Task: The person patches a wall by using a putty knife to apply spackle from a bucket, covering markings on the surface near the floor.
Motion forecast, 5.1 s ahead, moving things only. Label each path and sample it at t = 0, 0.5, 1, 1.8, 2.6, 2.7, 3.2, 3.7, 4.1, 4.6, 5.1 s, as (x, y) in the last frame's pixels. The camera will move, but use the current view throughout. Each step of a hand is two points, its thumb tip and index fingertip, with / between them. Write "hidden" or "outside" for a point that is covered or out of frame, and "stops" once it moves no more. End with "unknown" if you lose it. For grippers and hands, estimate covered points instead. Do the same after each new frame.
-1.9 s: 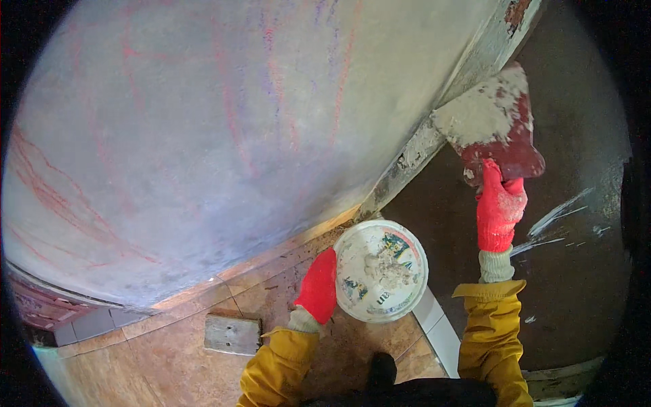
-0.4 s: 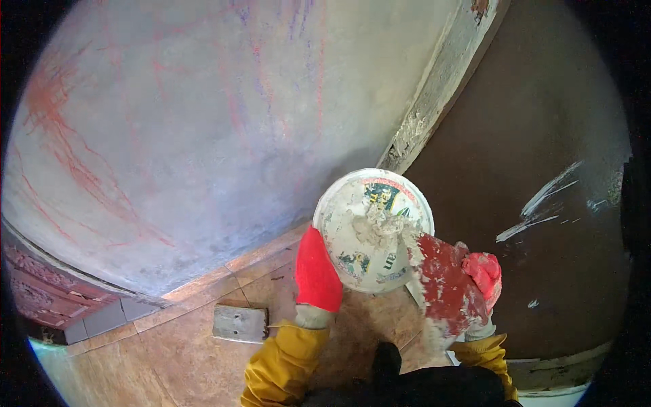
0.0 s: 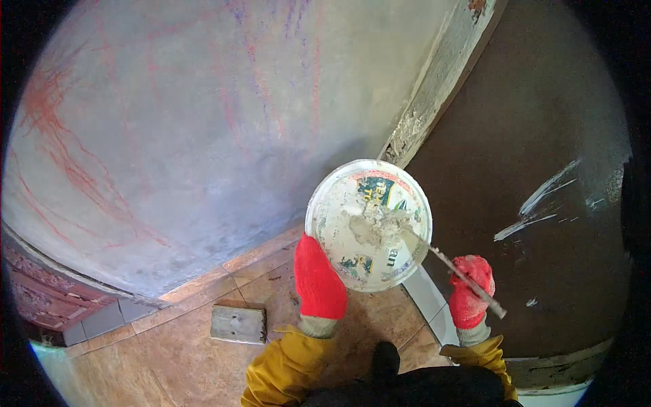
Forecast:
red putty knife: (448, 265) (428, 261) (405, 265) (403, 208) (430, 152) (434, 152) (429, 147) (431, 140) (454, 169) (398, 181) (402, 160)
round white bucket lid with spackle: (368, 225) (359, 227) (360, 227) (370, 226) (368, 230) (366, 230) (364, 231) (360, 233) (360, 236) (356, 240) (356, 241)
left hand: (313, 247)/(308, 231) (310, 251)/(299, 236) (312, 242)/(313, 233) (332, 241)/(323, 226) (330, 248)/(321, 236) (327, 246)/(320, 235) (323, 245)/(319, 236) (325, 253)/(315, 240) (318, 250)/(312, 240) (315, 253)/(314, 246) (317, 256)/(313, 247)
right hand: (453, 278)/(464, 262) (434, 278)/(442, 264) (431, 274)/(429, 253) (427, 229)/(430, 205) (427, 188)/(435, 183) (429, 190)/(435, 181) (424, 183)/(433, 173) (429, 175)/(438, 162) (444, 197)/(442, 195) (418, 200)/(422, 191) (413, 190)/(415, 172)

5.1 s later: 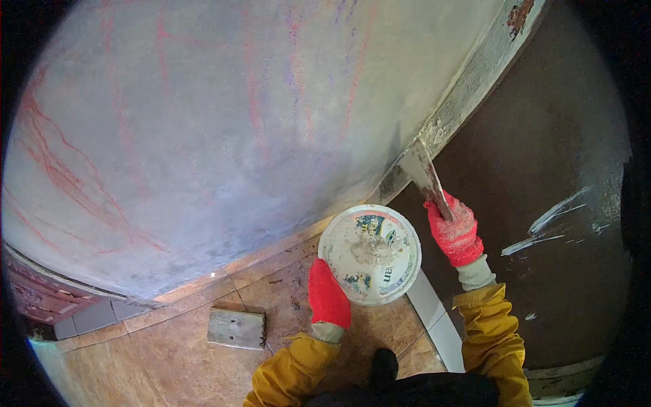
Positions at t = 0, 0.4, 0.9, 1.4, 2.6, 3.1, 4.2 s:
red putty knife: (424, 175) (449, 150) (506, 130) (455, 168) (456, 176) (447, 248) (420, 271)
round white bucket lid with spackle: (369, 254) (369, 255) (374, 255) (368, 255) (366, 256) hidden (380, 245)
left hand: (328, 269)/(324, 258) (328, 269)/(324, 259) (323, 265)/(330, 256) (328, 276)/(318, 262) (312, 270)/(318, 258) unknown
right hand: (433, 207)/(437, 189) (452, 186)/(456, 175) (481, 166)/(491, 150) (444, 200)/(452, 180) (442, 204)/(449, 190) (452, 257)/(456, 242) (437, 277)/(433, 258)

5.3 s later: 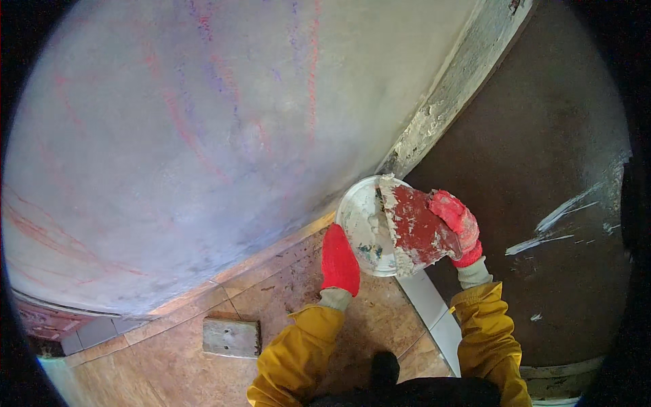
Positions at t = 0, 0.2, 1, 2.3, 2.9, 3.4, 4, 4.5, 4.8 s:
red putty knife: (415, 226) (412, 229) (415, 241) (426, 261) (429, 274) (427, 280) (426, 287) (424, 274) (452, 262)
round white bucket lid with spackle: (378, 226) (375, 228) (351, 272) stops
left hand: (345, 243)/(337, 225) (340, 239)/(333, 225) (327, 270)/(323, 259) (377, 218)/(387, 226) (293, 243)/(298, 251) (350, 256)/(342, 252) (318, 245)/(318, 236) (332, 262)/(332, 254) (360, 259)/(360, 249)
right hand: (435, 227)/(434, 207) (433, 230)/(430, 212) (432, 234)/(428, 221) (441, 249)/(437, 238) (439, 262)/(440, 248) (439, 271)/(436, 259) (443, 271)/(438, 257) (436, 264)/(434, 253) (456, 255)/(458, 243)

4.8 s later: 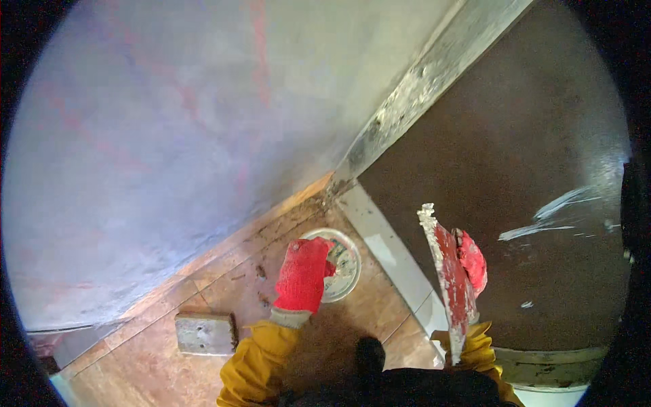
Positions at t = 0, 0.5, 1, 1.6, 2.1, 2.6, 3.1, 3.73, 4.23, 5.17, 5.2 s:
red putty knife: (451, 280) (447, 243) (437, 159) (465, 144) (439, 140) (438, 136) (440, 124) (437, 132) (435, 134) (516, 75) (527, 80)
left hand: (332, 261)/(334, 247) (354, 269)/(356, 246) (345, 268)/(344, 256) (346, 267)/(346, 256) (346, 270)/(346, 259) (344, 260)/(353, 258) (347, 264)/(353, 257) (354, 259)/(359, 254) (361, 269)/(359, 258) (360, 274)/(363, 257) (361, 275)/(365, 259)
right hand: (456, 271)/(462, 255) (454, 242)/(459, 223) (424, 181)/(431, 170) (439, 179)/(447, 162) (427, 178)/(437, 160) (429, 180)/(439, 163) (433, 161)/(442, 154) (428, 172)/(429, 157) (427, 178)/(433, 161) (499, 118)/(499, 110) (506, 120)/(506, 112)

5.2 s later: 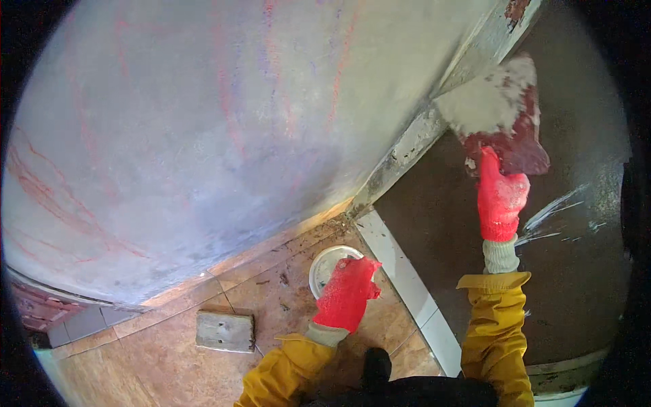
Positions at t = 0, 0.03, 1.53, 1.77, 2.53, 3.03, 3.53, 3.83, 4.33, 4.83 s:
red putty knife: (498, 115) (507, 118) (453, 156) (461, 154) (419, 205) (422, 217) (438, 165) (454, 149) (458, 156) (467, 160)
left hand: (373, 280)/(376, 266) (373, 280)/(377, 268) (376, 279)/(380, 269) (372, 276)/(373, 270) (356, 274)/(369, 274) (362, 283)/(367, 276) (359, 275)/(371, 274) (364, 275)/(376, 276) (377, 286)/(381, 280) (378, 284)/(383, 283)
right hand: (484, 150)/(486, 144) (490, 152)/(491, 145) (445, 194)/(449, 185) (453, 192)/(455, 183) (446, 213)/(432, 192) (453, 224)/(439, 204) (438, 197)/(445, 185) (448, 184)/(454, 176) (450, 191)/(451, 185) (453, 192)/(455, 184)

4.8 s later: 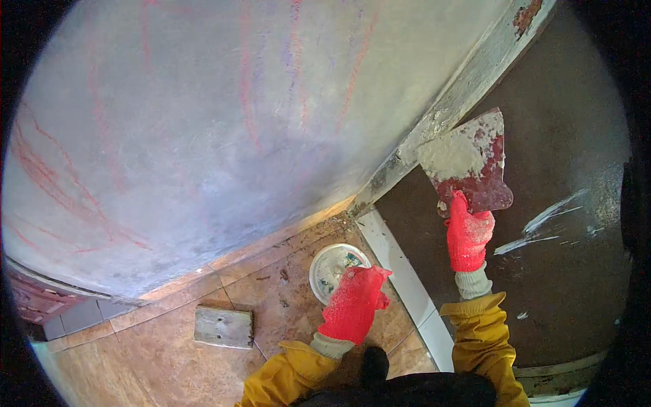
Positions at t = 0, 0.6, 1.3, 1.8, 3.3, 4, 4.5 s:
red putty knife: (471, 163) (476, 173) (429, 215) (426, 166) (442, 158) (446, 170) (440, 169)
left hand: (380, 281)/(385, 280) (374, 279)/(380, 279) (369, 289)/(376, 281) (374, 291)/(385, 285) (377, 290)/(381, 286) (381, 297)/(386, 281) (386, 300)/(389, 289)
right hand: (456, 194)/(458, 186) (463, 204)/(468, 188) (454, 228)/(442, 208) (426, 198)/(430, 191) (435, 193)/(437, 192) (436, 197)/(437, 193) (435, 201)/(435, 197)

